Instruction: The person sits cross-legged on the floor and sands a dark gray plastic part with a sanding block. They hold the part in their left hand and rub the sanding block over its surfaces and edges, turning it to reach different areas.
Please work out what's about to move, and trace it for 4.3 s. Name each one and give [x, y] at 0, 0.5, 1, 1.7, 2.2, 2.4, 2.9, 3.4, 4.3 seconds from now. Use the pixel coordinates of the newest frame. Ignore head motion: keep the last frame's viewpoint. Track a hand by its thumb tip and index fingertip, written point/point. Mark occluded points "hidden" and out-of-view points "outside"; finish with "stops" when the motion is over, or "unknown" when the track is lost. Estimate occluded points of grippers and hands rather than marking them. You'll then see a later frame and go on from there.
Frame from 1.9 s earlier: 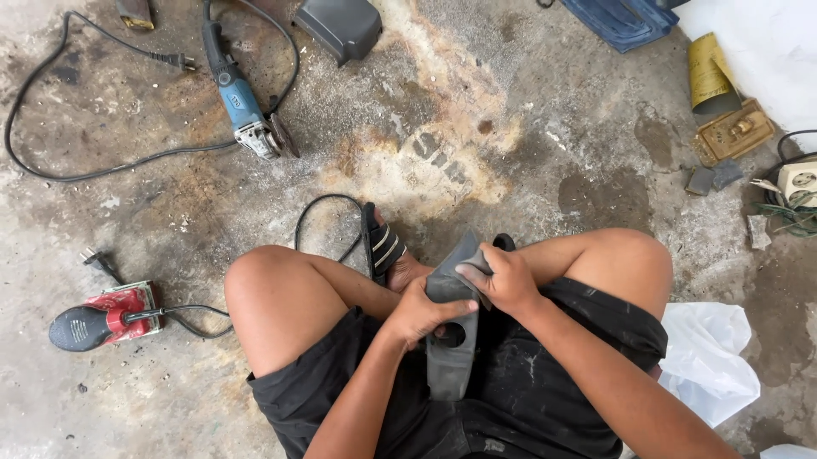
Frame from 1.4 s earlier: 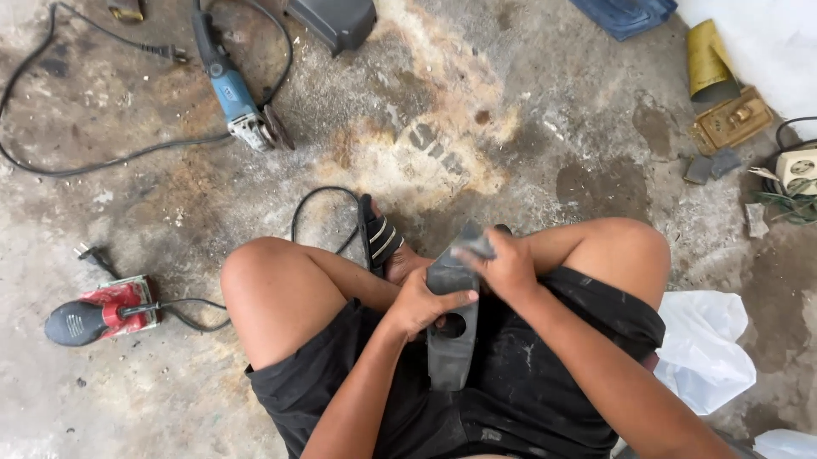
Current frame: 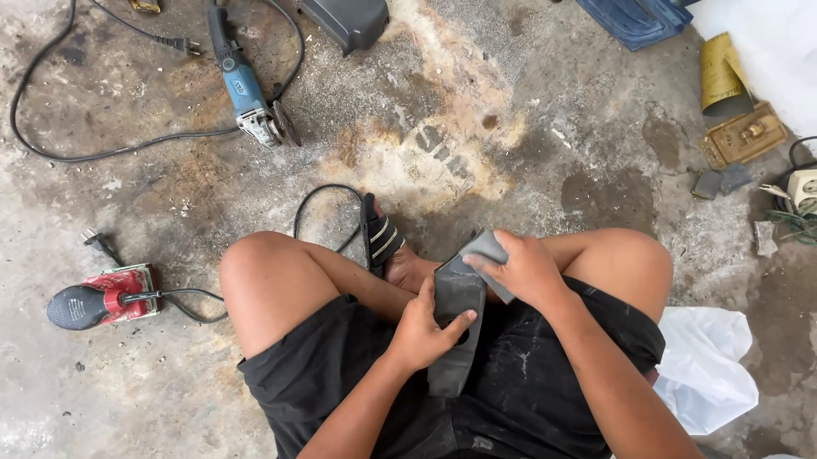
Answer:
light gray sanding block: [486, 259] [481, 257] [472, 266] [497, 266] [478, 273] [502, 284] [468, 279] [448, 270] [476, 273]
left hand: [476, 315]/[433, 275] [481, 314]/[444, 272] [480, 315]/[462, 306] [482, 320]/[456, 277] [476, 317]/[459, 283] [481, 318]/[467, 280] [477, 320]/[463, 293] [475, 322]/[462, 291] [474, 312]/[468, 299]
right hand: [469, 260]/[498, 255] [468, 263]/[483, 246] [465, 278]/[471, 250] [482, 279]/[496, 269] [456, 274]/[478, 259] [483, 278]/[511, 272] [442, 275]/[472, 264] [425, 268]/[453, 258] [454, 264]/[483, 256]

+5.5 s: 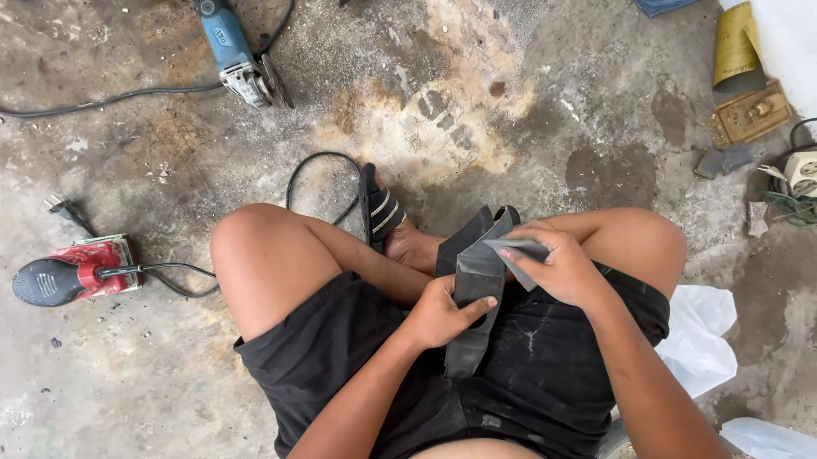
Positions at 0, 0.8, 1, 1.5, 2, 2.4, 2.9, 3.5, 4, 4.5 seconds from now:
light gray sanding block: [516, 255] [497, 261] [493, 261] [504, 269] [511, 264] [472, 260] [485, 260] [468, 278] [476, 286] [481, 287]
left hand: [485, 299]/[487, 294] [488, 299]/[489, 291] [486, 297]/[488, 288] [485, 300]/[489, 293] [489, 312]/[493, 294] [482, 312]/[487, 300] [488, 313]/[492, 298] [482, 302]/[485, 298] [474, 318]/[486, 304] [480, 314]/[488, 294]
right hand: [503, 255]/[500, 245] [476, 257]/[508, 237] [472, 257]/[521, 232] [492, 277]/[525, 237] [502, 300]/[493, 267] [470, 292]/[459, 272] [477, 286]/[472, 272] [458, 307]/[453, 293] [472, 319]/[458, 298] [477, 322]/[467, 298]

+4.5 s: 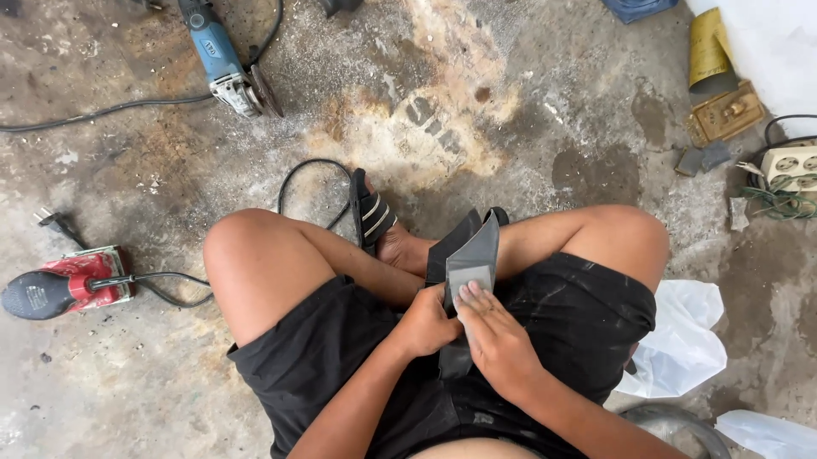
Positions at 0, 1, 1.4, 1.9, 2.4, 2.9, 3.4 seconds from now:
light gray sanding block: [471, 288] [520, 268] [490, 252] [481, 250] [489, 238] [485, 238] [470, 259]
left hand: [471, 314]/[478, 295] [472, 309]/[475, 299] [474, 309]/[477, 304] [468, 309]/[474, 304] [474, 312]/[480, 301] [469, 311]/[474, 301] [476, 316]/[464, 316]
right hand: [467, 323]/[457, 299] [509, 270]/[501, 261] [479, 275]/[477, 261] [482, 273]/[470, 258] [489, 266]/[483, 247] [489, 268]/[481, 250] [476, 288]/[462, 262]

